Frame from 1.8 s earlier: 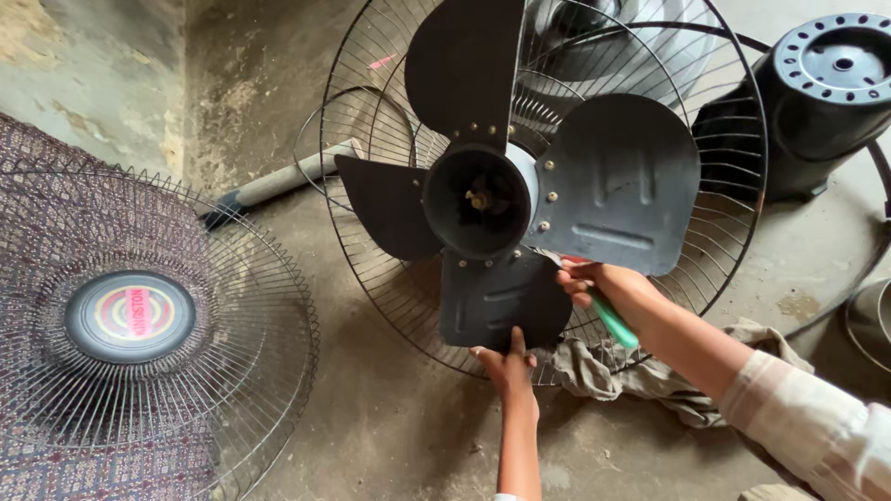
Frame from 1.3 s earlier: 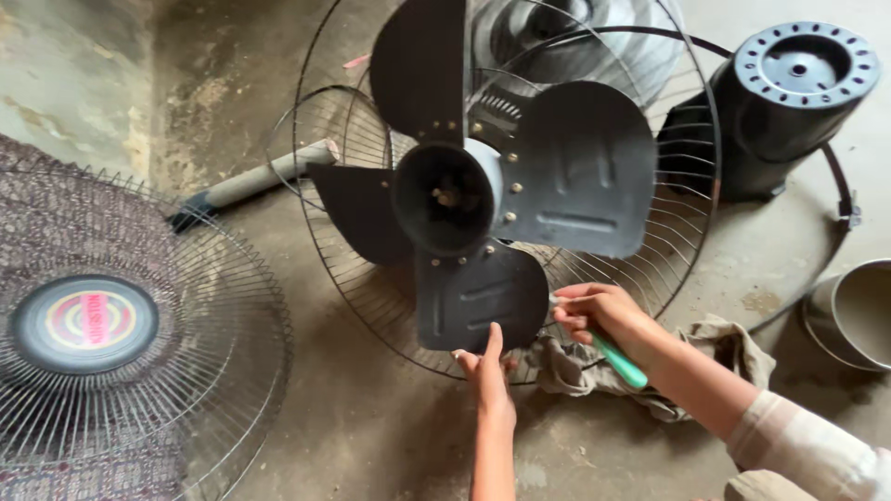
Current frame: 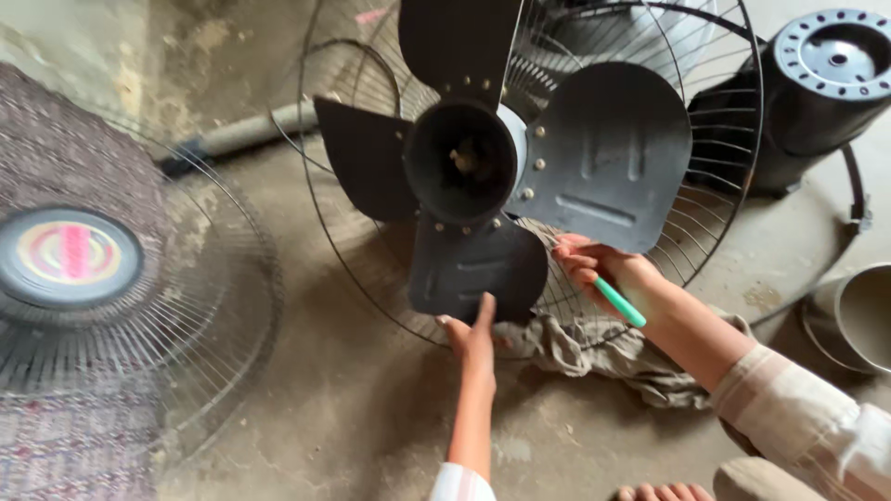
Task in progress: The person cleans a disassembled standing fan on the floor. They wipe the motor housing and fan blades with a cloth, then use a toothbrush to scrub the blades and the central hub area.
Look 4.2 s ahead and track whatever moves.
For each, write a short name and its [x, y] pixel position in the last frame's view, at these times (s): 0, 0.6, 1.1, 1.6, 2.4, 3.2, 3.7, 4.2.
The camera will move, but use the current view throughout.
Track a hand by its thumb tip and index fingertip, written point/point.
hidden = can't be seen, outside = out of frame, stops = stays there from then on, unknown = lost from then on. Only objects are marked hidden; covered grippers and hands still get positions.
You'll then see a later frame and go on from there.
green toothbrush: [599, 284] [578, 284] [564, 344] [590, 345] [614, 299] [589, 365] [587, 367] [565, 376]
left hand: [486, 296]/[455, 300] [448, 270]/[451, 284] [478, 273]/[446, 275] [495, 285]/[442, 295] [492, 286]/[430, 291] [502, 296]/[500, 304] [506, 293]/[504, 305] [444, 299]/[448, 296]
right hand: [565, 240]/[559, 241] [545, 233]/[535, 230] [532, 308]/[530, 295] [544, 306]/[539, 302] [577, 251]/[560, 247] [559, 322]/[555, 307] [554, 323]/[548, 310] [557, 332]/[553, 314]

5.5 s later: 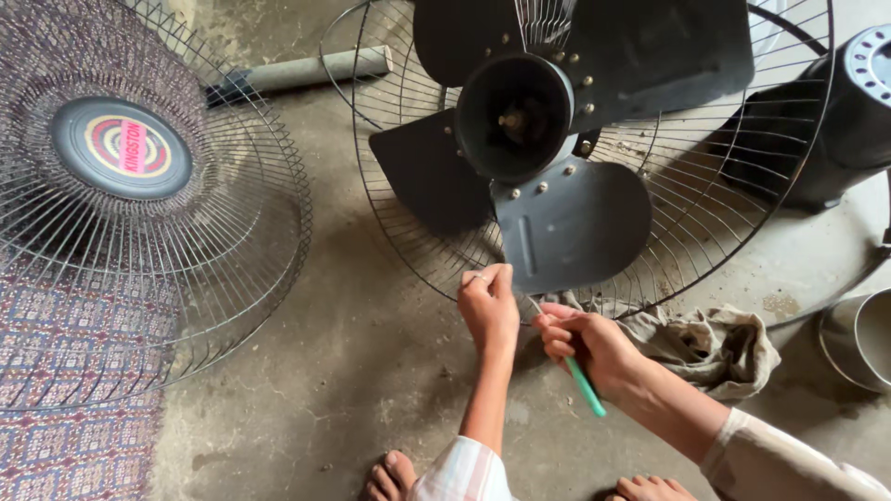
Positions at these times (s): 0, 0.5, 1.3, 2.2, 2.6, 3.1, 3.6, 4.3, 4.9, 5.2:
green toothbrush: [571, 362] [556, 362] [611, 259] [661, 246] [701, 267] [755, 294] [814, 324] stops
dirty beige cloth: [689, 348] [689, 348] [689, 348] [689, 348] [689, 348] [689, 348] [689, 348] [608, 277] [362, 249] [421, 197]
black four-blade fan propeller: [512, 120] [521, 122] [523, 115] [522, 120] [518, 109] [533, 114] [530, 112] [518, 116] stops
left hand: [507, 267]/[504, 267] [519, 269]/[515, 268] [532, 287]/[532, 285] [489, 274]/[497, 277] [543, 250]/[531, 196] [594, 253]/[560, 201] [494, 271]/[492, 248] [565, 309]/[553, 277] [443, 254]/[439, 234] [446, 219]/[442, 172]
right hand: [553, 323]/[543, 309] [543, 314]/[526, 300] [528, 298]/[505, 268] [571, 251]/[543, 225] [834, 251]/[837, 227] [776, 258]/[774, 233] [680, 380]/[656, 323] [581, 191]/[534, 160] [353, 83]/[324, 85] [461, 238]/[419, 129]

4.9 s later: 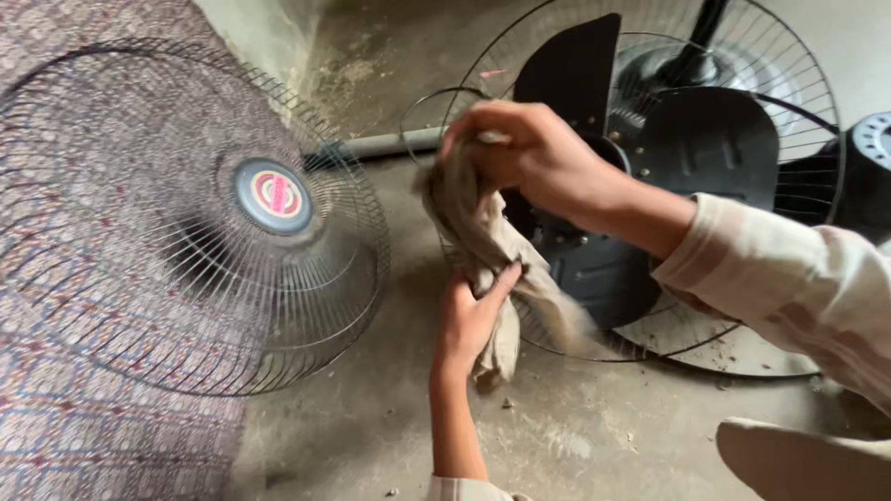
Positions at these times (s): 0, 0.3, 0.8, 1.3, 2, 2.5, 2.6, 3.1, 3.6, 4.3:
dirty beige cloth: [494, 250] [524, 224] [591, 262] [601, 310] [559, 338] [604, 170] [705, 307] [576, 205] [606, 137] [561, 149]
black four-blade fan propeller: [592, 188] [592, 188] [566, 183] [568, 183] [577, 184] [562, 191] [564, 196] [565, 183] [577, 185] [566, 185]
left hand: [513, 277]/[506, 264] [515, 250]/[510, 216] [532, 283]/[526, 277] [527, 287]/[534, 291] [527, 283]/[548, 285] [514, 296]/[509, 294] [507, 294]/[503, 292] [519, 226]/[505, 233] [547, 202]/[532, 187] [559, 217]/[553, 189]
right hand: [483, 150]/[464, 151] [541, 256]/[516, 181] [625, 263]/[582, 252] [631, 315]/[627, 286] [603, 332]/[571, 305] [673, 266]/[653, 260] [669, 241]/[651, 237] [610, 217]/[621, 205] [609, 106]/[587, 83] [561, 142]/[543, 125]

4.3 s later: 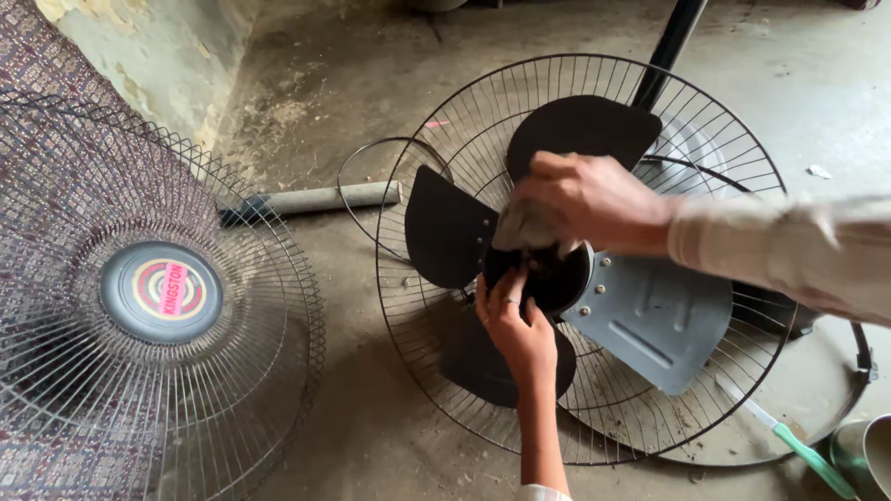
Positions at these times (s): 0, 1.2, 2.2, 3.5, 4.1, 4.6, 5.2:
dirty beige cloth: [532, 225] [587, 216] [546, 303] [534, 301] [491, 243] [546, 273] [554, 159]
black four-blade fan propeller: [537, 267] [564, 266] [539, 278] [537, 264] [526, 265] [536, 267] [536, 264]
left hand: [529, 300]/[523, 269] [544, 203]/[550, 175] [496, 286]/[486, 271] [479, 283]/[488, 282] [464, 291]/[470, 276] [484, 278]/[496, 282] [489, 273]/[483, 263]
right hand: [536, 225]/[515, 204] [571, 221]/[545, 153] [577, 326]/[554, 296] [561, 329]/[530, 305] [521, 271]/[497, 247] [576, 322]/[580, 312] [552, 211]/[533, 184]

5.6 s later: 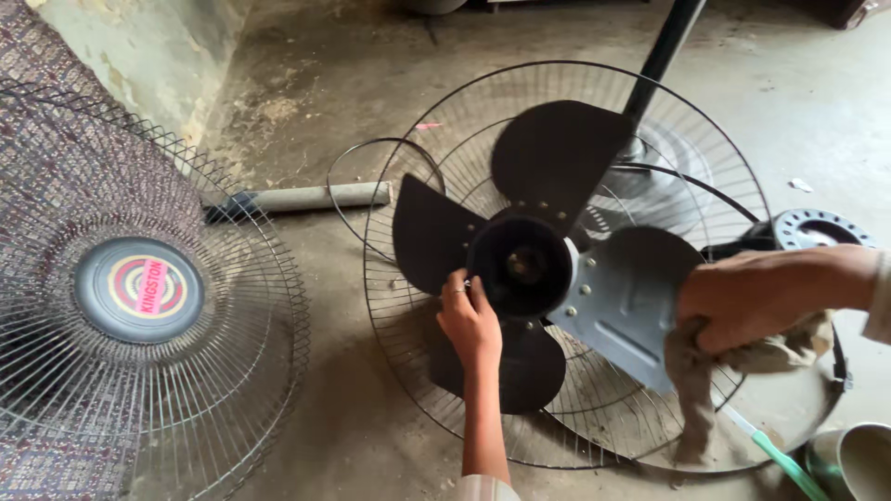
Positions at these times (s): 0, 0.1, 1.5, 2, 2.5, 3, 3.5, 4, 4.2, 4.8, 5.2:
dirty beige cloth: [717, 359] [688, 334] [610, 306] [595, 352] [565, 337] [538, 437] [557, 304] [693, 398] [734, 279] [633, 351] [620, 324]
left hand: [477, 276]/[468, 269] [475, 279]/[466, 273] [483, 280]/[466, 273] [483, 281]/[465, 275] [483, 280]/[465, 274] [479, 278]/[464, 274] [477, 273]/[460, 269] [476, 271]/[460, 260] [476, 273]/[461, 259] [474, 267]/[456, 255] [472, 264]/[457, 251]
right hand: [692, 341]/[688, 347] [686, 289]/[690, 278] [593, 361]/[568, 333] [621, 349]/[608, 313] [589, 349]/[565, 294] [558, 449]/[529, 427] [570, 346]/[578, 261] [707, 376]/[688, 346] [761, 255]/[756, 233] [625, 386]/[584, 368] [618, 337]/[586, 294]

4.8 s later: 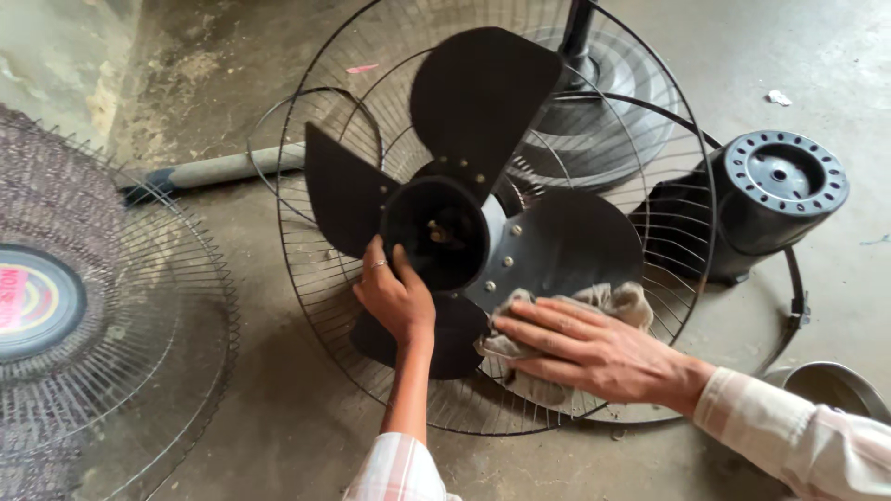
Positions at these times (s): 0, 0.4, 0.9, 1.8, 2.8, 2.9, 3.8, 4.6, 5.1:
dirty beige cloth: [564, 327] [549, 299] [548, 272] [537, 279] [529, 377] [542, 352] [521, 445] [546, 410] [565, 366]
right hand: [558, 364]/[509, 351] [549, 312]/[509, 270] [566, 287]/[537, 253] [559, 305]/[527, 301] [532, 373]/[496, 353] [535, 325]/[510, 287] [540, 441]/[496, 415] [568, 444]/[534, 404] [595, 391]/[568, 364]

